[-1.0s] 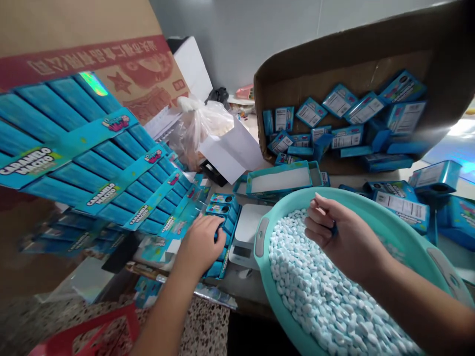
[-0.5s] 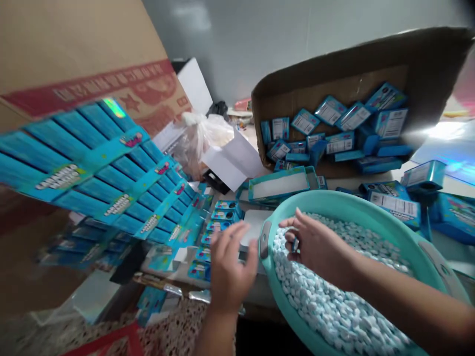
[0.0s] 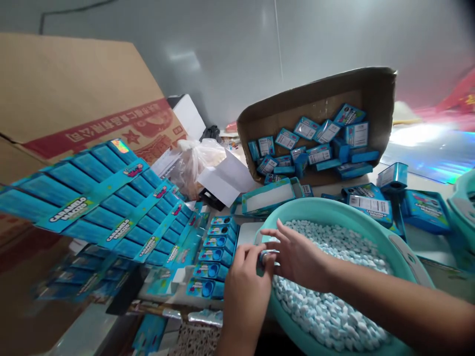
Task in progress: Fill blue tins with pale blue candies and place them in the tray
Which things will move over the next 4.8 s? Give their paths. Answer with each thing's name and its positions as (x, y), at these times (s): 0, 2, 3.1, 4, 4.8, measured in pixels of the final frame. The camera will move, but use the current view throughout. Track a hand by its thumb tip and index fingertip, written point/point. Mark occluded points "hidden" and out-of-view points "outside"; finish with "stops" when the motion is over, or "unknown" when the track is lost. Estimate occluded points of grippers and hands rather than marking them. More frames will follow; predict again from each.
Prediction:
small round blue lid: (263, 259) (242, 278) (226, 226) hidden hidden
left hand: (266, 254)/(266, 245) (251, 259)/(252, 246) (232, 226)/(233, 222) (226, 224)/(228, 217) (234, 224)/(229, 221)

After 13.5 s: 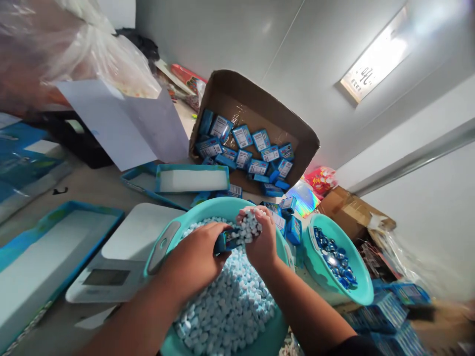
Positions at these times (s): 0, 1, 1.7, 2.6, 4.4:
handful of pale blue candies: (249, 225) (257, 234) hidden hidden hidden
left hand: (225, 250)/(234, 229) (236, 252)/(239, 235) (233, 248)/(230, 230) (233, 245)/(229, 226) (227, 249)/(231, 229)
right hand: (255, 212)/(254, 216) (276, 212)/(263, 228) (264, 222)/(242, 214) (236, 216)/(240, 227) (264, 213)/(255, 218)

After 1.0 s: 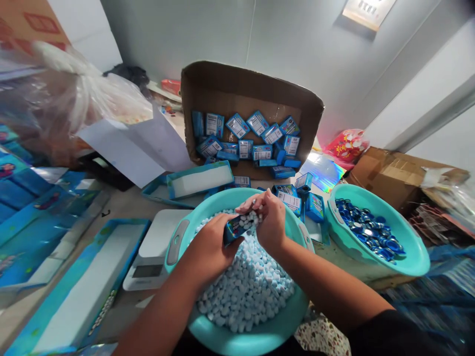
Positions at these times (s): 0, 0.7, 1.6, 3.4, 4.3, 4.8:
blue candy tin: (235, 229) (230, 227) (226, 224) (226, 227) (231, 232) (233, 230)
left hand: (241, 237)/(243, 221) (238, 234)/(234, 219) (235, 231)/(231, 215) (232, 236)/(234, 217) (233, 245)/(238, 221) (234, 239)/(239, 219)
right hand: (267, 191)/(257, 211) (250, 204)/(230, 201) (231, 204)/(240, 214) (257, 195)/(250, 203) (260, 193)/(252, 196) (256, 199)/(246, 206)

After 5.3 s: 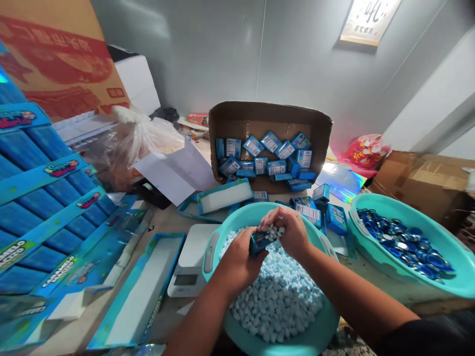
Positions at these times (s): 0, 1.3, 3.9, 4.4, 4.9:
blue candy tin: (260, 241) (260, 241) (252, 232) (252, 230) (176, 230)
left hand: (265, 249)/(266, 234) (262, 248)/(264, 228) (266, 248)/(253, 219) (261, 247)/(253, 219) (198, 229)/(170, 218)
right hand: (279, 206)/(268, 225) (281, 208)/(264, 214) unknown

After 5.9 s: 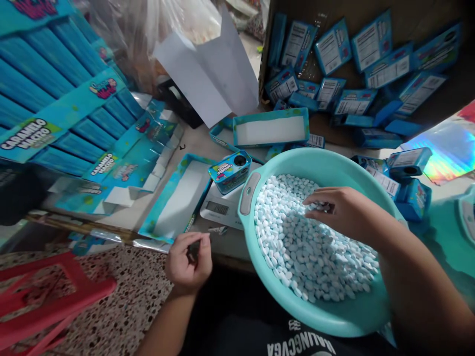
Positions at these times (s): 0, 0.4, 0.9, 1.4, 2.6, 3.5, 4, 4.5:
few pale blue candies: (325, 207) (325, 201) (257, 153) (243, 151) hidden hidden hidden hidden
left hand: (206, 236)/(197, 235) (208, 237)/(201, 234) (195, 204)/(179, 186) (217, 137)/(233, 140) (237, 157)/(236, 158) (145, 235)/(148, 228) (151, 233)/(148, 229) (149, 235)/(149, 230)
right hand: (306, 210)/(302, 209) (305, 204)/(302, 202) (252, 169)/(245, 162) (244, 168)/(235, 161) (265, 159)/(226, 139) (298, 209)/(293, 212) (259, 155)/(253, 158) (240, 159)/(233, 159)

